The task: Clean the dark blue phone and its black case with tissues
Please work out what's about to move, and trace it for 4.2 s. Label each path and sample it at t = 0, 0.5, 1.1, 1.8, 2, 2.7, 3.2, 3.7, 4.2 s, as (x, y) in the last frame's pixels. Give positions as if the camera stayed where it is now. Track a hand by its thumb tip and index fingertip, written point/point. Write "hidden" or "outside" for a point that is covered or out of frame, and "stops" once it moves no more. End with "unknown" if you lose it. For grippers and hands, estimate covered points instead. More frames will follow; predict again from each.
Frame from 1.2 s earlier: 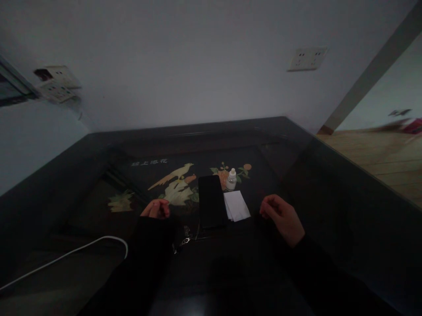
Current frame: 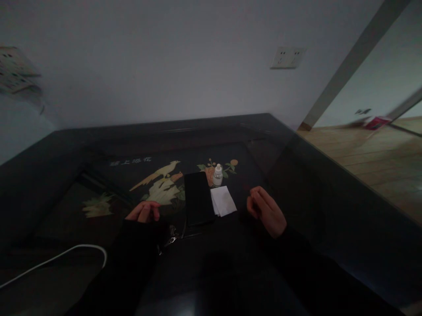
left hand: (151, 203)/(158, 206) (152, 203)/(158, 206) (167, 212)/(172, 210) (187, 236)/(172, 195) (187, 236)/(173, 195) (190, 232)/(177, 194) (191, 232)/(177, 194) (190, 232)/(178, 193) (191, 223)/(178, 193)
right hand: (254, 192)/(253, 200) (252, 193)/(252, 200) (234, 211)/(230, 209) (203, 204)/(199, 194) (205, 204)/(198, 195) (210, 205)/(202, 193) (210, 205)/(203, 192) (210, 204)/(203, 192) (212, 203)/(205, 194)

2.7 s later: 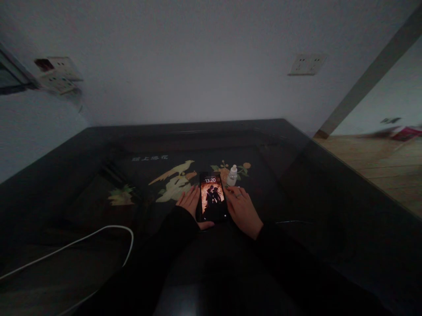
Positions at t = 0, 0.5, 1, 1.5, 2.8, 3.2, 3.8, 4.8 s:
dark blue phone: (213, 197) (213, 197) (213, 197) (213, 197) (210, 205) (197, 205) (200, 211) (213, 235)
black phone case: (213, 197) (213, 197) (213, 197) (213, 197) (210, 205) (197, 205) (200, 211) (213, 235)
left hand: (210, 224)/(199, 189) (210, 224)/(198, 189) (210, 224)/(199, 189) (211, 216)/(199, 188) (205, 220)/(202, 205) (206, 221)/(194, 205) (206, 220)/(195, 206) (213, 223)/(216, 219)
right hand: (230, 201)/(222, 190) (230, 201)/(222, 189) (230, 200)/(223, 189) (232, 199)/(225, 191) (234, 223)/(225, 214) (225, 243)/(218, 218) (230, 243)/(218, 217) (244, 214)/(235, 205)

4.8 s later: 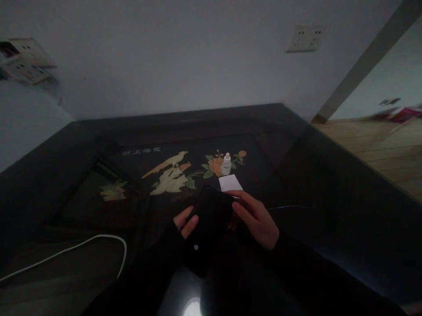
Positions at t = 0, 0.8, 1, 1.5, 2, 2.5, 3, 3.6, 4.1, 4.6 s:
dark blue phone: (206, 225) (195, 199) (194, 202) (194, 206) (196, 209) (195, 207) (193, 209) (197, 214) stops
black phone case: (206, 225) (195, 199) (194, 202) (194, 206) (196, 209) (195, 207) (193, 209) (197, 214) stops
left hand: (200, 214)/(205, 210) (174, 196)/(174, 195) (171, 196)/(172, 194) (173, 198)/(174, 195) (173, 199)/(171, 198) (172, 197)/(171, 194) (171, 195)/(171, 192) (179, 199)/(179, 200) (175, 196)/(177, 200) (172, 196)/(173, 202)
right hand: (232, 203)/(224, 195) (227, 206)/(228, 197) (228, 214)/(220, 198) (229, 219)/(222, 210) (227, 221)/(222, 207) (227, 224)/(225, 211) (227, 227)/(218, 211) (234, 214)/(220, 203) (233, 214)/(220, 205) (231, 215)/(217, 204)

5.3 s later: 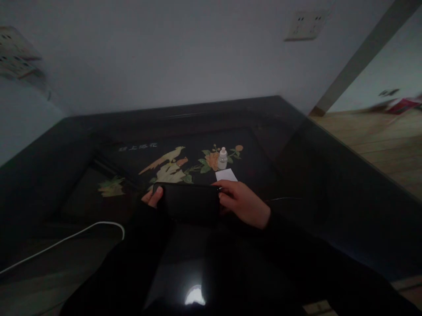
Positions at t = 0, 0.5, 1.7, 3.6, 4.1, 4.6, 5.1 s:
dark blue phone: (189, 204) (189, 201) (191, 187) (201, 168) (186, 177) (185, 178) (190, 185)
black phone case: (189, 204) (190, 198) (187, 189) hidden (154, 197) (155, 197) (160, 199)
left hand: (166, 188)/(168, 192) (166, 183)/(170, 192) (160, 189)/(165, 182) unknown
right hand: (218, 198)/(206, 190) (224, 196)/(210, 190) (214, 172)/(212, 157) (161, 196)/(195, 133) (165, 188)/(176, 158) (169, 184)/(183, 163) (172, 185)/(186, 164)

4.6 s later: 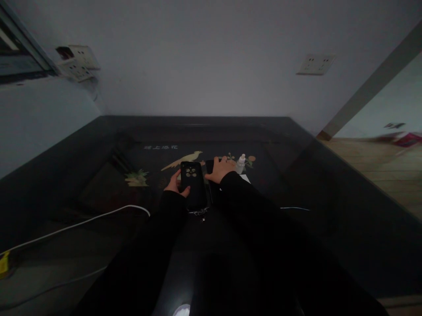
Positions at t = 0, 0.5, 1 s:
left hand: (190, 186)/(179, 170) (189, 187)/(184, 173) (191, 190)/(192, 178)

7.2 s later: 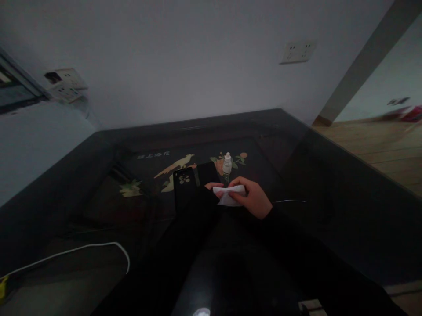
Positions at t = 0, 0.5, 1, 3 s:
black phone case: (186, 190) (186, 190) (186, 190) (211, 207)
left hand: (222, 191)/(220, 185) (219, 197)/(215, 190) (219, 199)/(215, 198) (195, 192)/(211, 190)
right hand: (231, 193)/(230, 189) (222, 200)/(226, 197) (219, 204)/(224, 202) (223, 187)/(225, 187)

